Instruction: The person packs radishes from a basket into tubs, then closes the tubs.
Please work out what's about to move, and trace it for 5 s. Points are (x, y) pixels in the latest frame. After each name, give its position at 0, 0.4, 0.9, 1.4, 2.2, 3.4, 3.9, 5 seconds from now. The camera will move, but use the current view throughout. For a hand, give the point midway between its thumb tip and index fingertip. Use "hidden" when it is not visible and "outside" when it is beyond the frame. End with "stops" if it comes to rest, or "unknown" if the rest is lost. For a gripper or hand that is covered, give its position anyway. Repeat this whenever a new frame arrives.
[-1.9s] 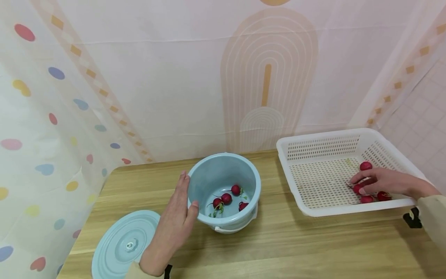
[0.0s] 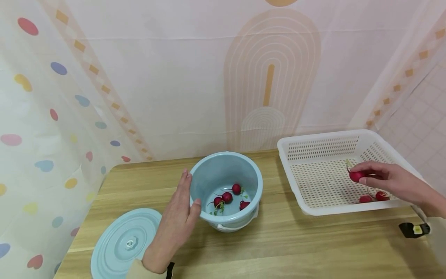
red radish: (357, 176) (351, 174) (342, 172) (333, 172) (317, 173) (281, 177) (263, 177) (240, 182)
right hand: (344, 176) (339, 174) (330, 173) (322, 174) (307, 177) (271, 180) (252, 179) (227, 184)

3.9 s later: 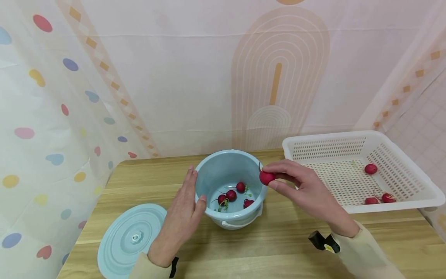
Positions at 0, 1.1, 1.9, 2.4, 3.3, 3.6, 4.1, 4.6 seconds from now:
red radish: (267, 177) (244, 181) (234, 205) stops
right hand: (256, 178) (231, 183) (246, 187) (282, 182) (346, 174) (354, 178) (358, 187) (354, 193)

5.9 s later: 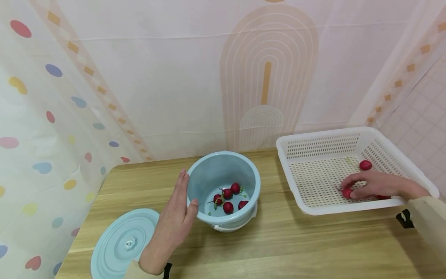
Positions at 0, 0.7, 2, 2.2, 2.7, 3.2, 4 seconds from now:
red radish: (348, 193) (348, 187) (346, 179) (344, 179) (337, 180) (326, 181) (290, 180)
right hand: (334, 191) (336, 185) (336, 178) (335, 178) (329, 180) (319, 183) (283, 181)

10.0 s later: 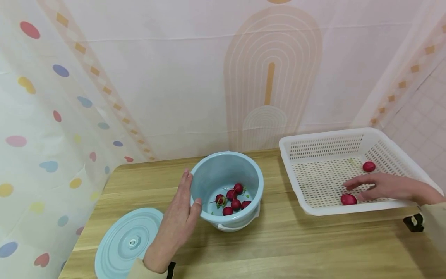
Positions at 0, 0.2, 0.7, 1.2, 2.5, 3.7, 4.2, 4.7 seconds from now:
red radish: (348, 199) (349, 199) (347, 199) (346, 199) (334, 182) (304, 179) (274, 182) (250, 185)
right hand: (339, 190) (335, 192) (331, 197) (330, 197) (324, 180) (299, 177) (273, 179) (246, 183)

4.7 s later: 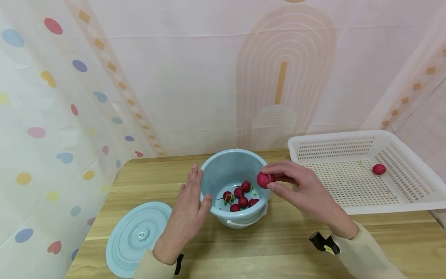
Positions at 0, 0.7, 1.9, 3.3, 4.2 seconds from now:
red radish: (266, 179) (242, 183) hidden hidden hidden
right hand: (256, 181) (229, 186) (265, 181) (345, 166) (362, 164)

